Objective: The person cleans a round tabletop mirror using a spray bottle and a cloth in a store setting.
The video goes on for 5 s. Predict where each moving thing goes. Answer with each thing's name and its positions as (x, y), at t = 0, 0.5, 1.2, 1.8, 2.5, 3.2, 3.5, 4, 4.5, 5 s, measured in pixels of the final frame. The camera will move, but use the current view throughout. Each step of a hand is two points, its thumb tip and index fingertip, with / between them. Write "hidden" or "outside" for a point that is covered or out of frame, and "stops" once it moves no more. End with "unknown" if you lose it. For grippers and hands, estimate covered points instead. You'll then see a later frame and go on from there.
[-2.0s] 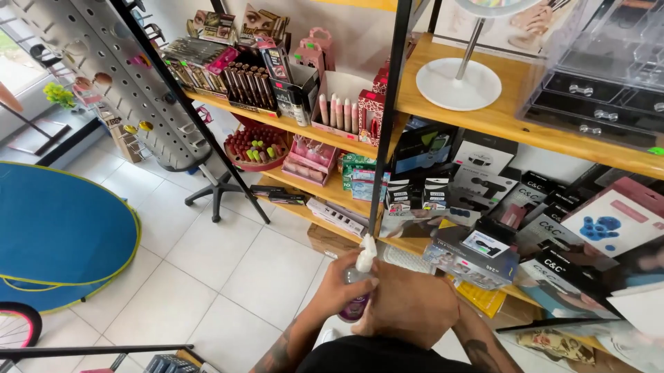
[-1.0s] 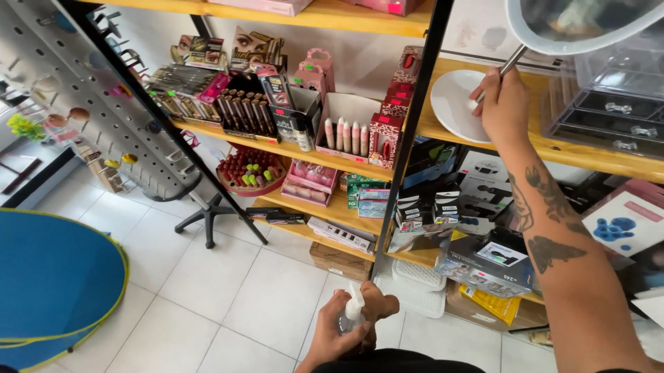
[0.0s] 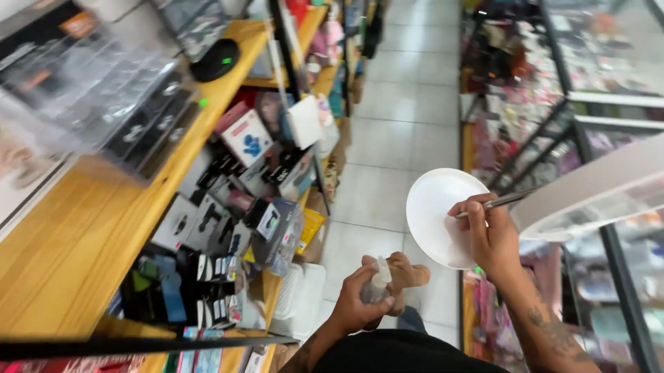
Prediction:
white round tabletop mirror: (560, 205) outside outside outside stops
spray bottle with purple label: (377, 287) (431, 372) outside outside outside outside outside outside outside outside
brown cleaning cloth: (408, 276) outside outside outside outside outside outside outside outside outside
left hand: (390, 300)/(387, 281) outside outside outside outside outside outside outside outside outside
right hand: (476, 201)/(457, 216) outside outside outside outside outside outside outside outside outside

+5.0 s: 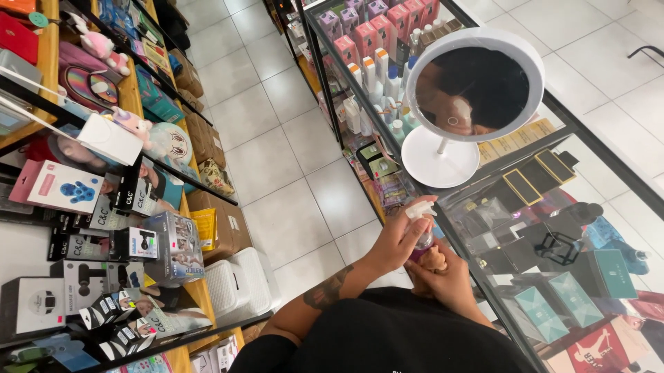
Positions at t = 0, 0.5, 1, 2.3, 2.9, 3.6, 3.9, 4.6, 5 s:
spray bottle with purple label: (421, 233) (416, 230) (413, 245) (396, 202) (388, 193) (395, 181) (409, 146) (377, 85) (399, 82)
brown cleaning cloth: (431, 264) (435, 257) (432, 274) (437, 262) (432, 250) (427, 247) (426, 249) (427, 242) (454, 233)
left hand: (424, 219)/(436, 199) (422, 221)/(402, 193) (417, 233)/(418, 190) (408, 171)/(409, 188) (404, 165)/(406, 160) (403, 177)/(410, 165) (405, 150)/(421, 137) (387, 82)/(389, 66) (411, 78)/(412, 59)
right hand: (408, 265)/(421, 242) (411, 260)/(431, 233) (411, 275)/(423, 271) (433, 248)/(434, 244) (430, 235)/(433, 234) (425, 232)/(428, 231) (425, 234)/(430, 230) (428, 235)/(442, 222) (460, 228)/(473, 214)

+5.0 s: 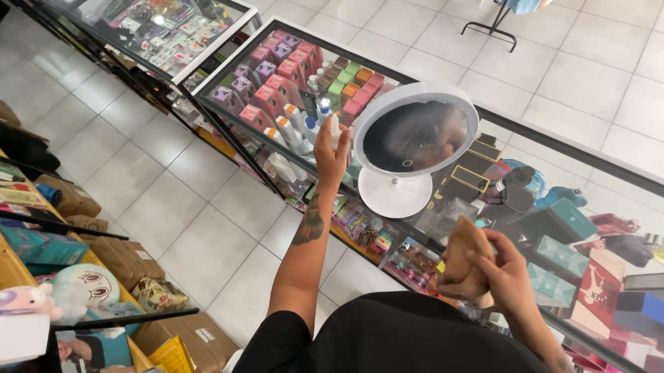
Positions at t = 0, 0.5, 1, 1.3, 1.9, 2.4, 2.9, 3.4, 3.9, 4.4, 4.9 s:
white round tabletop mirror: (415, 141) (415, 141) (411, 139) (412, 141) (411, 139) (412, 141) (411, 141) (411, 142) (411, 142) (402, 143) (412, 141)
brown cleaning cloth: (465, 261) (481, 189) (432, 143) (424, 174) (405, 193) (424, 175) (432, 195) (427, 195) (382, 222) (414, 139) (391, 229)
left hand: (347, 133)/(338, 115) (361, 150)/(355, 113) (357, 142)/(367, 127) (360, 142)/(368, 127) (357, 141)/(366, 129) (358, 144)/(365, 128) (357, 143)/(367, 131) (356, 144)/(366, 131) (353, 142)/(366, 128) (354, 144)/(368, 132) (357, 142)/(371, 129)
right hand: (468, 255)/(469, 234) (503, 197)/(513, 162) (388, 141)/(388, 127) (412, 167)/(406, 159) (397, 187)/(387, 181) (396, 170)/(384, 156) (435, 174)/(431, 166) (443, 191)/(437, 179) (375, 227)/(360, 225) (416, 132)/(420, 112) (401, 210)/(386, 204)

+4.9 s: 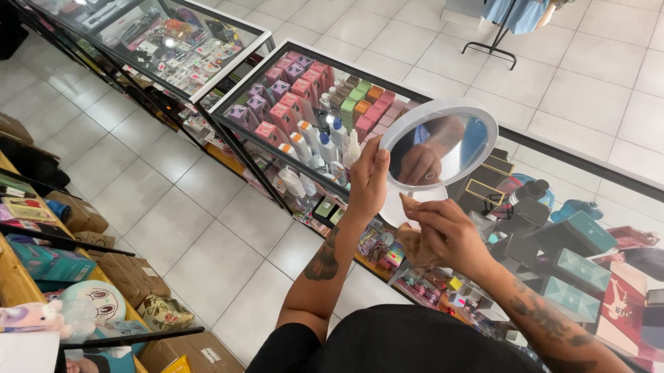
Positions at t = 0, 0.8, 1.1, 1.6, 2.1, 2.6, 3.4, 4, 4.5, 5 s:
white round tabletop mirror: (435, 152) (429, 155) (425, 155) (426, 155) (429, 155) (432, 153) (453, 151) (459, 150) (461, 160) (473, 165)
brown cleaning cloth: (417, 238) (468, 165) (466, 125) (461, 154) (465, 159) (469, 167) (425, 236) (436, 232) (448, 240) (480, 243)
left hand: (382, 153)/(394, 141) (383, 159)/(391, 139) (386, 160)/(393, 140) (390, 160)/(396, 144) (391, 163)/(394, 144) (393, 161)/(398, 144) (415, 170)/(414, 149) (421, 175)/(420, 151) (436, 201)/(433, 158) (444, 179)/(451, 175)
right hand: (427, 219)/(411, 214) (490, 146)/(487, 131) (470, 111)/(449, 106) (487, 118)/(454, 101) (490, 122)/(458, 108) (500, 136)/(483, 104) (439, 200)/(441, 191) (462, 168)/(432, 165) (471, 179)/(447, 183) (483, 184)/(462, 192)

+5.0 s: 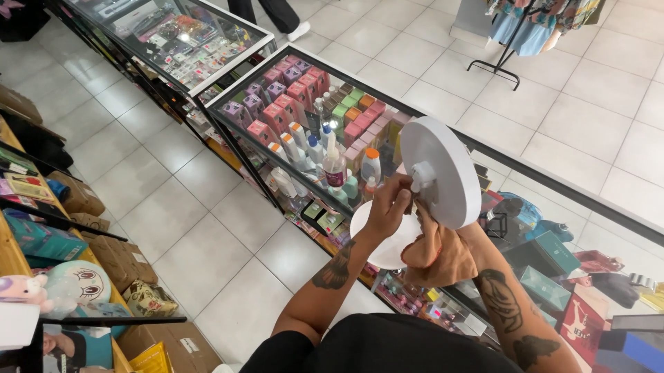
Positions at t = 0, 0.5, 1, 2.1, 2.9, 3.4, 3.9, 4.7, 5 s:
white round tabletop mirror: (436, 178) (440, 186) (433, 176) (428, 165) (423, 154) (429, 161) stops
brown cleaning cloth: (438, 254) (464, 265) (465, 137) (452, 233) (434, 187) (406, 224) stops
left hand: (406, 190)/(414, 187) (415, 195)/(423, 206) (412, 190)/(419, 197) (410, 187)/(419, 198) (410, 181)/(408, 206) stops
right hand: (445, 198)/(427, 204) (470, 207)/(450, 200) (463, 166)/(460, 146) (460, 209)/(461, 198) (440, 174)/(443, 168) (426, 204)/(415, 194) (431, 195)/(422, 178) (428, 193)/(429, 176) (429, 198)/(425, 181)

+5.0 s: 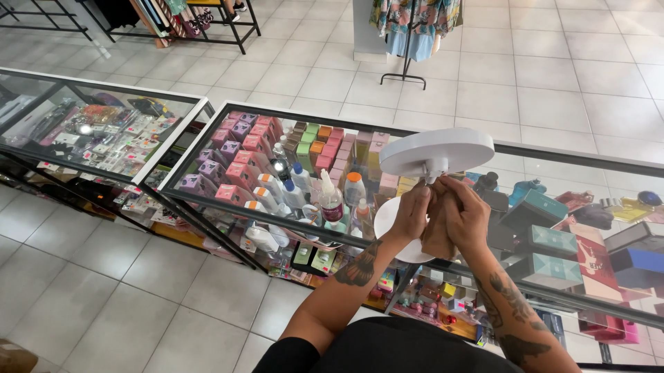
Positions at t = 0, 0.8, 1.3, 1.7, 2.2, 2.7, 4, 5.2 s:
brown cleaning cloth: (439, 226) (447, 196) (450, 202) (442, 223) (387, 213) (383, 219) (393, 246) (423, 240)
left hand: (423, 187)/(427, 209) (428, 190)/(431, 210) (424, 189)/(431, 210) (423, 196)/(429, 199) (372, 183)/(375, 163) (370, 181)/(376, 160) (383, 180)/(380, 168) (421, 267)/(393, 203)
right hand: (452, 195)/(443, 181) (463, 164)/(454, 156) (471, 176)/(465, 166) (459, 198)/(450, 192) (395, 180)/(386, 172) (392, 189)/(384, 181) (405, 209)/(394, 199) (424, 229)/(409, 218)

